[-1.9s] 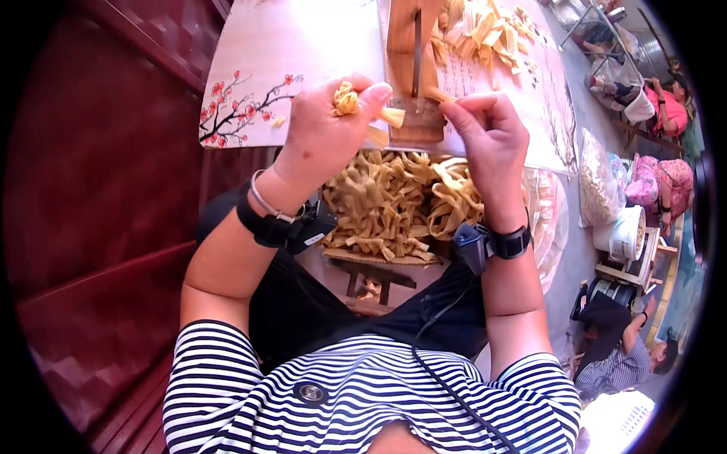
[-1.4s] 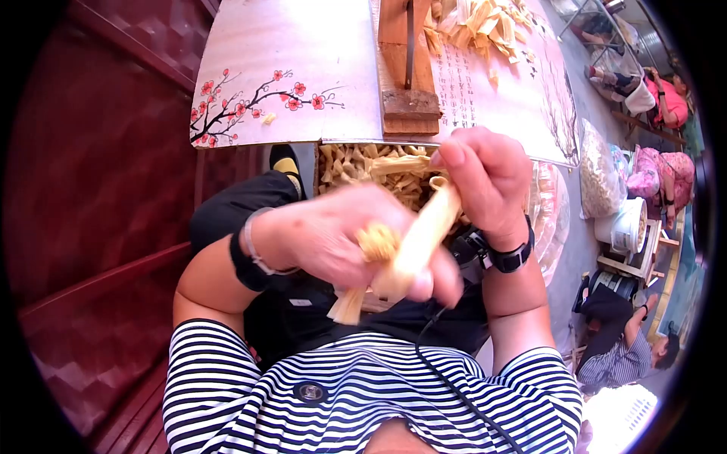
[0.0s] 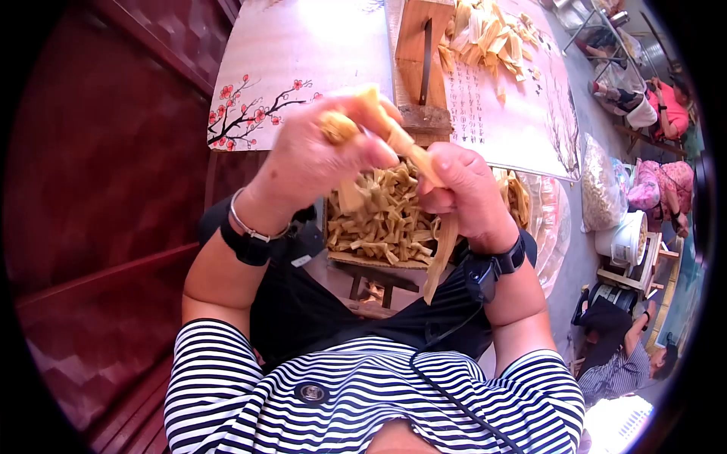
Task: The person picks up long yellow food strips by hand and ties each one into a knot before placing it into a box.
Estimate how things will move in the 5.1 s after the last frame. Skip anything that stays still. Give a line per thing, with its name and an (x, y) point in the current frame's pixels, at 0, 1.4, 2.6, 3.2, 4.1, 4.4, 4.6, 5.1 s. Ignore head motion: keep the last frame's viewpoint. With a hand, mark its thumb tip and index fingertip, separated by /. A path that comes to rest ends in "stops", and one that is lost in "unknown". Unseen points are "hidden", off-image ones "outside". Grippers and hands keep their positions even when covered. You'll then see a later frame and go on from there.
long yellow tofu skin strip: (425, 166) (428, 194) (419, 170) (414, 168) hidden hidden hidden hidden
bunch of yellow tofu skin knots: (337, 128) (379, 164) (397, 218) (354, 134) (410, 225) hidden hidden hidden
left hand: (392, 138)/(392, 130) (427, 173)/(421, 189) (411, 176)/(409, 170) (397, 153)/(401, 142) (410, 236)/(417, 222) (381, 181)/(389, 169) (383, 176)/(396, 163) (372, 200)/(378, 187)
right hand: (440, 150)/(427, 182) (418, 200)/(429, 194) (415, 176)/(412, 179) (419, 175)/(417, 187) (508, 70)/(518, 54) (555, 116)/(554, 100) (465, 207)/(457, 198) (458, 214)/(473, 198)

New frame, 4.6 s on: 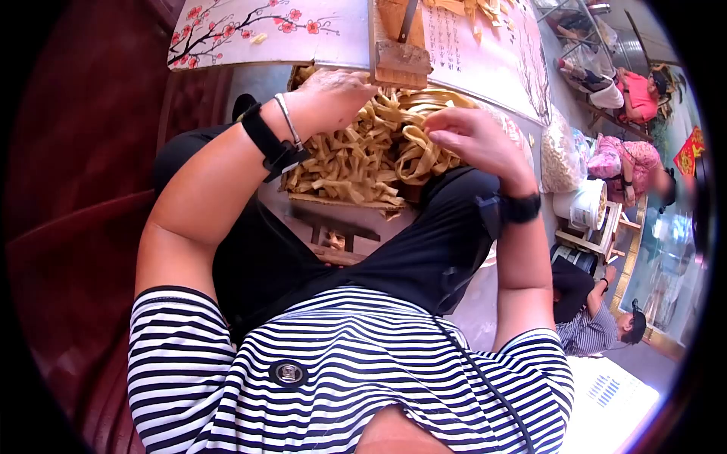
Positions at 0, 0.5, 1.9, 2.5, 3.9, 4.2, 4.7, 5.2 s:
long yellow tofu skin strip: hidden (429, 133) (365, 282) (455, 282) (475, 130) (430, 100) (401, 65) (405, 64)
left hand: (352, 104)/(365, 92) (339, 129)/(346, 116) outside (463, 257)/(523, 237) (482, 178)/(483, 164) (434, 118)/(454, 84) (390, 72)/(393, 63) (409, 56)/(405, 47)
right hand: (441, 133)/(431, 125) (426, 152)/(440, 137) (449, 141)/(420, 151) (466, 297)/(447, 296) (468, 63)/(461, 68) (414, 80)/(398, 97) (405, 74)/(410, 74) (431, 64)/(428, 118)

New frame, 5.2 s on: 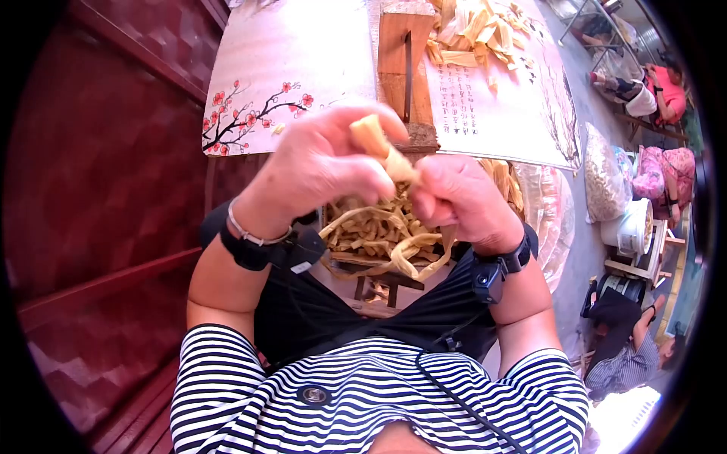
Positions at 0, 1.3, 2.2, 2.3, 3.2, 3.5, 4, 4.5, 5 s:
long yellow tofu skin strip: (398, 166) (424, 191) (407, 163) (408, 151) (414, 178) (426, 240) (398, 172) (398, 169) (412, 115)
bunch of yellow tofu skin knots: hidden hidden (302, 130) (326, 126) (363, 164) (388, 245) (381, 189) (277, 144) (333, 109)
left hand: (394, 164)/(396, 148) (413, 208)/(420, 179) (363, 127)/(371, 119) (376, 140)/(380, 121) (409, 168)/(413, 185) (425, 296)/(449, 247) (396, 186)/(408, 160) (345, 118)/(356, 130) (381, 104)/(385, 105)
right hand: (425, 160)/(427, 212) (414, 176)/(402, 194) (440, 153)/(426, 213) (433, 154)/(422, 211) (397, 211)/(415, 197) (427, 183)/(421, 179) (420, 170)/(411, 168) (448, 164)/(432, 218) (441, 116)/(447, 116)

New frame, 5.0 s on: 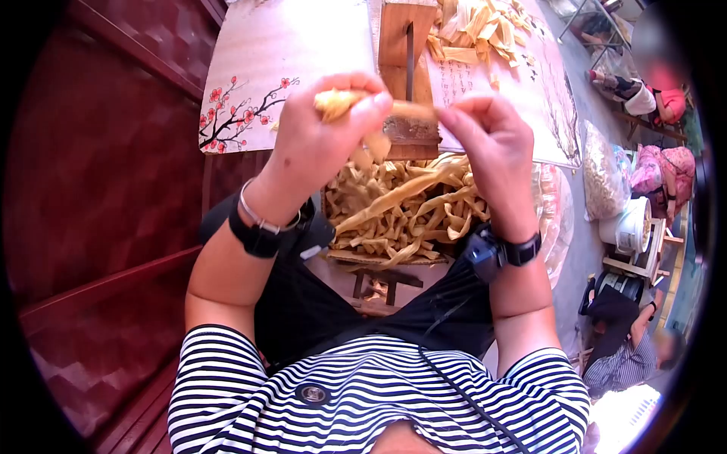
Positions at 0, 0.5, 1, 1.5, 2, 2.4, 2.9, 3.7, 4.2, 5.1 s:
long yellow tofu skin strip: (415, 111) (405, 254) (428, 208) (400, 170) (397, 159) (414, 159) (432, 102) (402, 205) (406, 157) (414, 94)
bunch of yellow tofu skin knots: (334, 104) (364, 181) (394, 247) (387, 201) (281, 137) (330, 131) (315, 108) (376, 238) (386, 200) (348, 92)
left hand: (383, 100)/(387, 101) (412, 162)/(427, 142) (431, 228)/(429, 192) (390, 184)/(394, 171) (351, 118)/(355, 119) (382, 144)/(384, 138) (360, 91)/(351, 96) (416, 213)/(419, 175) (396, 176)/(401, 165) (385, 89)/(389, 90)
right hand: (444, 112)/(450, 113) (417, 176)/(428, 167) (427, 191)/(405, 191) (408, 177)/(408, 186) (443, 155)/(427, 210) (435, 154)/(430, 173) (443, 110)/(455, 114) (390, 183)/(382, 189) (407, 172)/(413, 179) (439, 92)/(447, 92)

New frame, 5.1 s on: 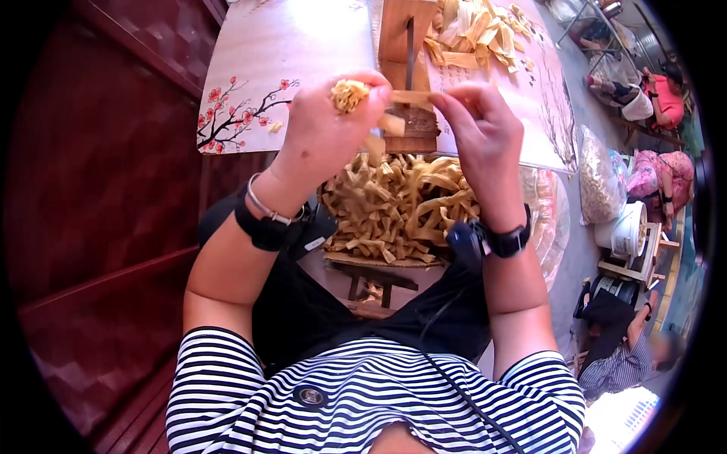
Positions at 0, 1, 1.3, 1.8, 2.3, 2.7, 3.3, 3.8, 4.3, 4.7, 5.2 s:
long yellow tofu skin strip: (415, 99) (418, 201) (413, 210) (396, 164) (396, 157) (407, 160) (439, 83) (419, 109) (414, 106) (401, 154) (405, 165)
bunch of yellow tofu skin knots: (349, 95) (391, 231) (388, 242) (386, 198) (287, 132) (319, 133) (339, 114) hidden hidden hidden hidden
left hand: (386, 93)/(390, 94) (410, 206)/(425, 186) (416, 217)/(419, 189) (385, 175)/(393, 163) (354, 133)/(360, 130) (374, 146)/(374, 135) (383, 123)/(380, 110) (424, 197)/(425, 182) (390, 139)/(395, 114) (383, 139)/(399, 124) (393, 152)/(403, 146)
right hand: (440, 97)/(447, 97) (413, 174)/(402, 195) (405, 179)/(391, 190) (397, 183)/(396, 171) (440, 151)/(430, 205) (430, 154)/(422, 170) (452, 86)/(456, 88) (431, 123)/(438, 113) (428, 115)/(427, 112) (417, 160)/(421, 151) (403, 179)/(412, 166)

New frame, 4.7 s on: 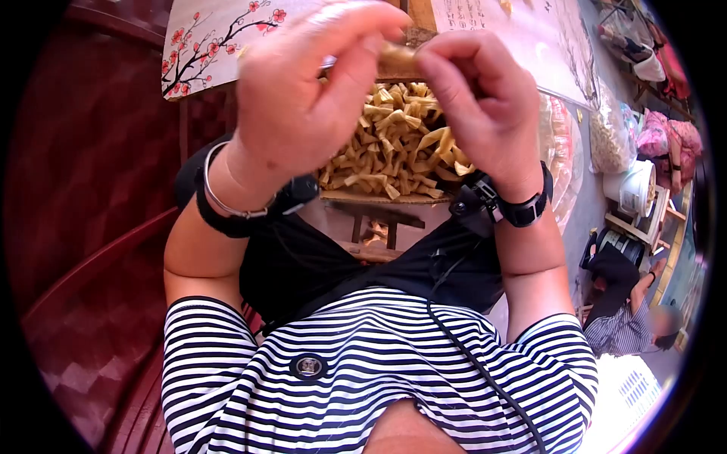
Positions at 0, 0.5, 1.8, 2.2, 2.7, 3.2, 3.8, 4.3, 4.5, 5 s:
long yellow tofu skin strip: (400, 57) (406, 69) (390, 72) (389, 58) outside (499, 121) (410, 92) (399, 44) (393, 53) (401, 60)
small yellow tofu skin knot: hidden hidden hidden hidden outside outside (354, 95) (373, 82) (387, 106) (301, 39)
left hand: (373, 36)/(394, 18) (388, 52)/(401, 49) (376, 84)/(379, 80) (371, 63)/(377, 34) outside outside (456, 174)/(478, 116) (415, 58)/(413, 32) (379, 69)/(384, 57) (390, 48)/(387, 31)
right hand: (422, 65)/(427, 55) (404, 85)/(415, 70) (396, 75)/(399, 94) (443, 47)/(430, 122) outside/(461, 2) outside (440, 27)/(419, 28) (439, 34)/(420, 38) (391, 75)/(396, 65) (425, 41)/(422, 101)

